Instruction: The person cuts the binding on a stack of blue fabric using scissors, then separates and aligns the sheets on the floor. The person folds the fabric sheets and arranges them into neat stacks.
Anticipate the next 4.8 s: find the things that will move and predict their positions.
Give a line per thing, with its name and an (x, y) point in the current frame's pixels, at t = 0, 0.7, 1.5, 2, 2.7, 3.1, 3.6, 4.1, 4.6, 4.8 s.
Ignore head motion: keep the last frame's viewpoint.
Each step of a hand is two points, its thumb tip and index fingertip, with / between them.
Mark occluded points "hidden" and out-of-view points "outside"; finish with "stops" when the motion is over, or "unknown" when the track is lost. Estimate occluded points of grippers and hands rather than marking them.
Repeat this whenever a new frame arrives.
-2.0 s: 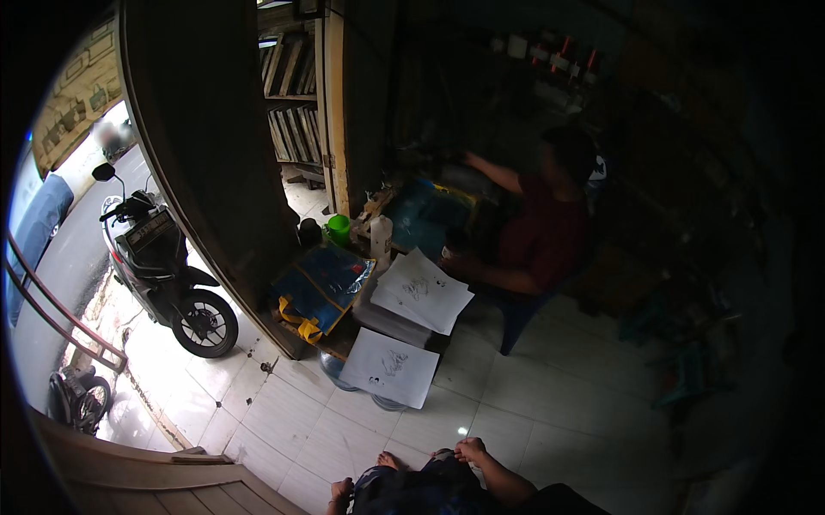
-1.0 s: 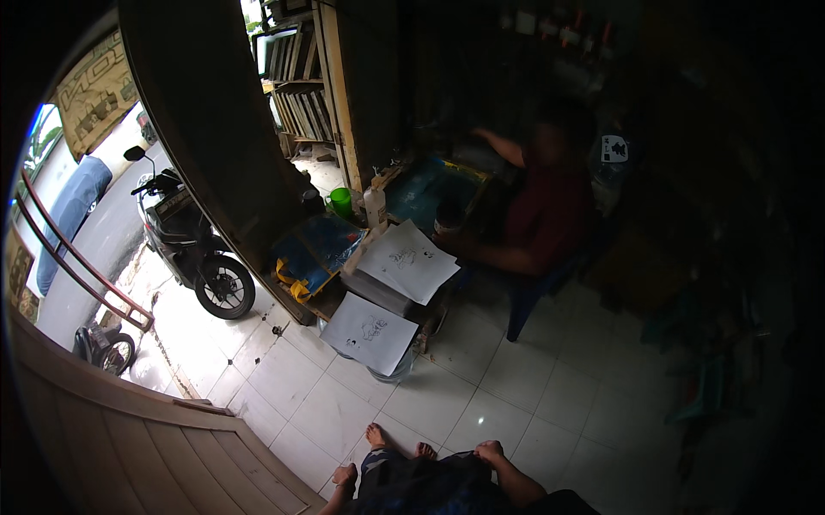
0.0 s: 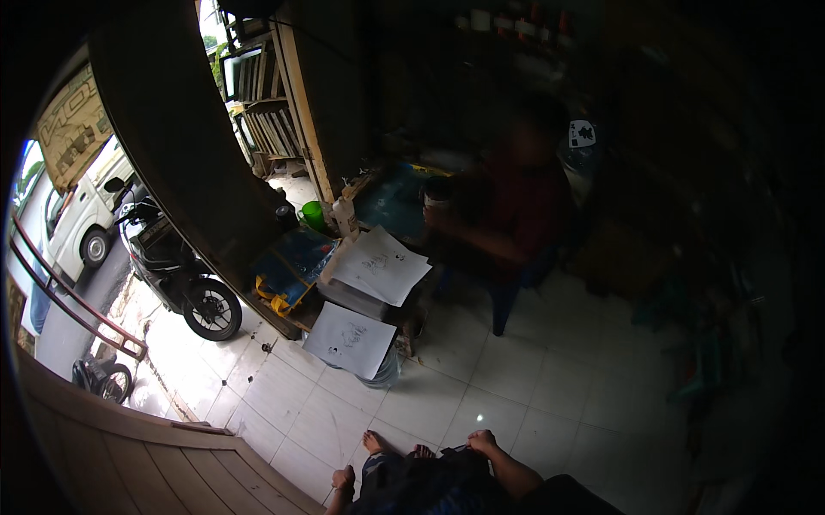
left hand: (350, 467)/(347, 475) (345, 462)/(341, 469) (352, 392)/(349, 396) (366, 413)/(364, 410) (571, 477)/(562, 469) (660, 502)/(661, 498) outside outside outside outside
right hand: (466, 444)/(466, 439) (465, 446)/(465, 442) (456, 494)/(455, 494) outside outside outside outside outside outside outside

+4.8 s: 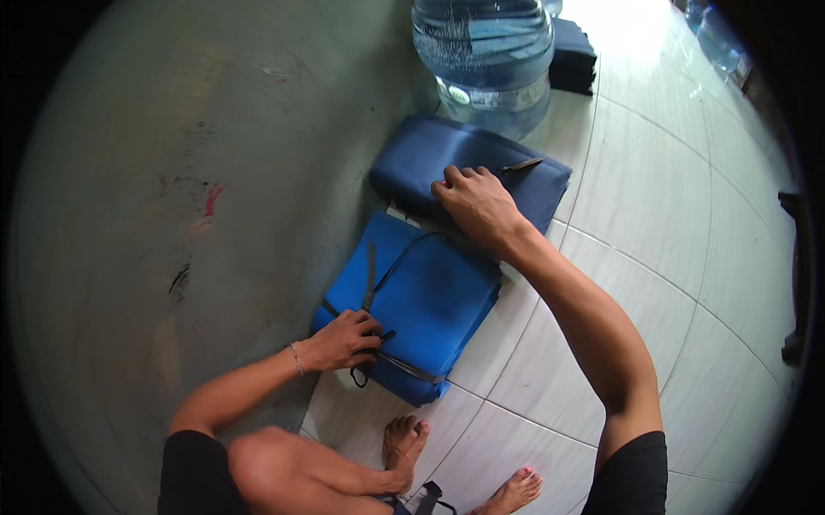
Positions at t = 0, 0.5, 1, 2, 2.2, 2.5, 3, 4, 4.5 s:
red-handled scissors: (505, 170) (717, 292) (706, 424) (644, 460) (644, 460) (642, 451) (632, 464) (596, 472) (586, 456)
thick stack of blue fabric sheets: (410, 303) (412, 321) (512, 386) (556, 391) (552, 391) (538, 386) (528, 374) stops
black binding strap: (371, 322) (391, 351) (528, 402) (562, 409) (561, 411) (563, 420) (571, 406) (567, 416) (567, 426)
left hand: (370, 360)/(376, 346) (396, 357)/(373, 351) (543, 388)/(519, 389) (581, 396)/(553, 394) (579, 401)/(553, 398) (571, 420)/(549, 421) (572, 419)/(564, 416) (566, 420)/(566, 420) (570, 418)/(557, 423)
right hand: (455, 201)/(442, 187) (715, 273)/(712, 248) (701, 431)/(708, 426) outside (557, 514)/(559, 508) (621, 446)/(642, 443) (633, 452)/(630, 442) (586, 466)/(590, 447) (581, 450)/(577, 439)

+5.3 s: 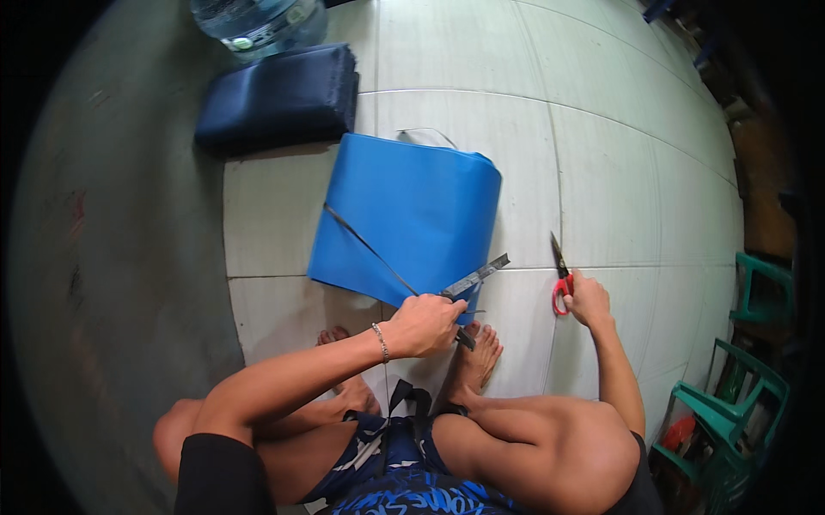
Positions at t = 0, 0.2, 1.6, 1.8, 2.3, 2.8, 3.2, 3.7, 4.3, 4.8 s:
red-handled scissors: (562, 277) (562, 284) (560, 296) stops
thick stack of blue fabric sheets: (409, 225) (404, 225) (398, 243) (400, 242) (401, 228) (405, 218) (458, 197) (511, 184) (503, 176) (501, 180)
black binding strap: (454, 292) (449, 297) (449, 284) (454, 289) (462, 274) (421, 272) (387, 270) (309, 349) (278, 270) (278, 270)
left hand: (455, 328)/(455, 313) (454, 327)/(452, 311) (367, 338)/(358, 316) (369, 342)/(359, 318) (372, 338)/(357, 314) (359, 322)/(351, 308) (367, 319)/(367, 310) (321, 358)/(313, 339) (455, 188)/(444, 203) (461, 180)/(443, 205)
right hand: (569, 295)/(576, 278) (549, 268)/(554, 245) (362, 181)/(400, 164) (364, 185)/(393, 178) (366, 193)/(401, 181) (387, 199)/(411, 188) (489, 161)/(489, 165) (558, 147)/(554, 164) (581, 174)/(561, 184) (575, 165)/(557, 177)

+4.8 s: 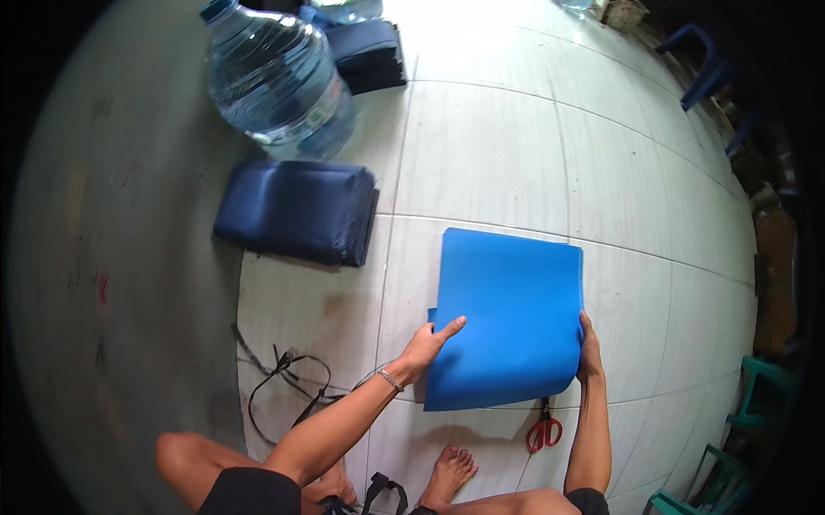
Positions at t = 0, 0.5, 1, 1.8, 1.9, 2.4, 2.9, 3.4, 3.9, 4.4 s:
thick stack of blue fabric sheets: (505, 319) (509, 320) (505, 334) (518, 342) (518, 343) (522, 347) (545, 402) (521, 442) (495, 288) (483, 277)
left hand: (462, 324)/(446, 334) (427, 327)/(428, 328) (423, 310)/(420, 290) (521, 304)/(504, 263) (521, 305)/(504, 264) (509, 309)/(503, 276) (401, 419)/(432, 358) (374, 471)/(383, 405) (485, 219)/(477, 176) (425, 332)/(401, 321)
right hand: (583, 307)/(564, 313) (536, 347)/(559, 318) (530, 366)/(556, 330) (548, 357)/(557, 334) (547, 357)/(557, 334) (542, 354)/(553, 333) (505, 446)/(539, 407) (492, 495)/(519, 444) (526, 255)/(524, 251) (566, 276)/(546, 271)

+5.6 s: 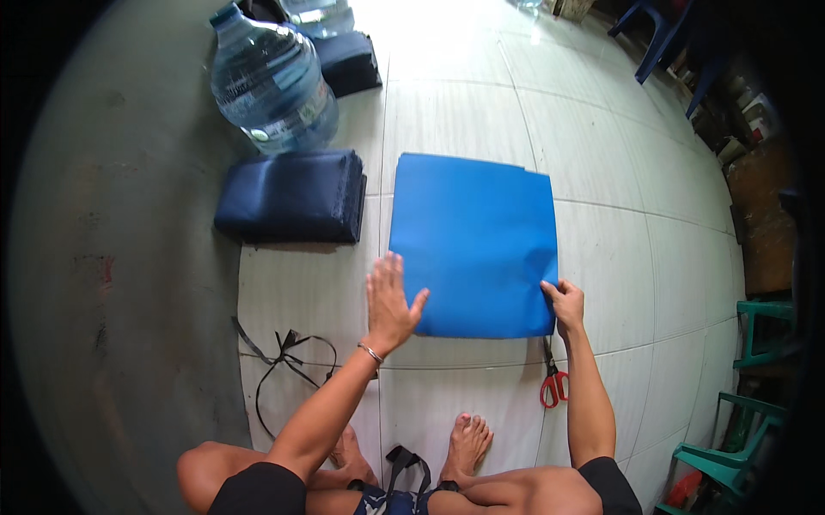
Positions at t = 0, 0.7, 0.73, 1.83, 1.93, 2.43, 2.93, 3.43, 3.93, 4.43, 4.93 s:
thin pile of blue fabric sheets: hidden (586, 272) (586, 272) (570, 275) (569, 277) (573, 285) (568, 275) (565, 277) (580, 283) (583, 282) (570, 273)
left hand: (430, 294)/(398, 256) (487, 324)/(473, 278) (490, 325)/(476, 279) unknown
right hand: (542, 283)/(543, 283) (553, 285)/(560, 279) (549, 286)/(554, 281) (607, 303)/(611, 303) (606, 300)/(611, 300) (600, 332)/(616, 332) (601, 303)/(615, 295) (600, 306)/(613, 305) (617, 329)/(619, 323) (619, 325)/(622, 318) (604, 301)/(611, 288)

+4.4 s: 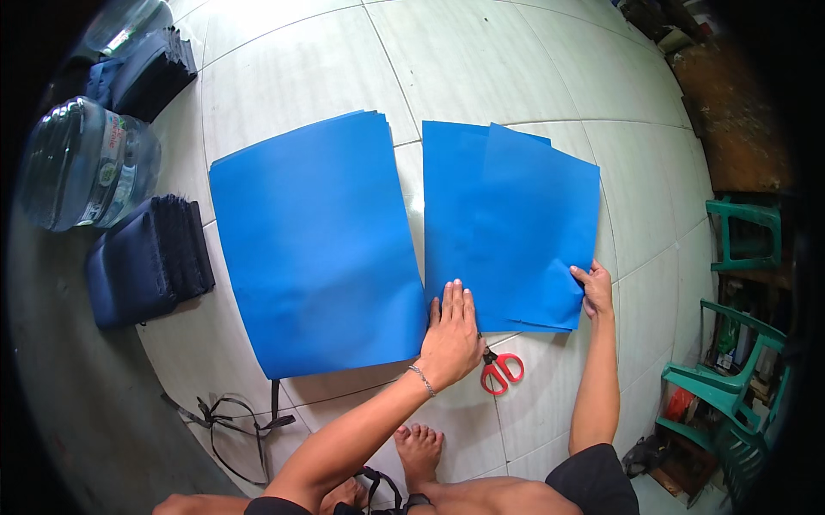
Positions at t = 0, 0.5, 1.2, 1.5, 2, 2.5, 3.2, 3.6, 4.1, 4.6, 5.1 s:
thin pile of blue fabric sheets: (511, 228) (492, 217) (504, 217) (497, 215) (511, 217) (496, 210) (491, 209) (503, 209) (488, 212) stops
left hand: (479, 339)/(463, 292) (424, 328)/(392, 273) (383, 310)/(348, 262) (440, 303)/(409, 252) (409, 287)/(376, 235) (423, 292)/(388, 245) (386, 295)/(351, 251) (450, 299)/(423, 250) (395, 289)/(366, 246) (392, 289)/(363, 244) (398, 296)/(380, 258)
right hand: (571, 267)/(573, 255) (544, 246)/(551, 225) (566, 251)/(570, 249) (505, 253)/(507, 240) (579, 241)/(580, 245) (502, 244)/(515, 234) (535, 242)/(548, 240) (456, 238)/(463, 244) (543, 229)/(557, 227) (459, 327)/(458, 278) (471, 310)/(465, 278)

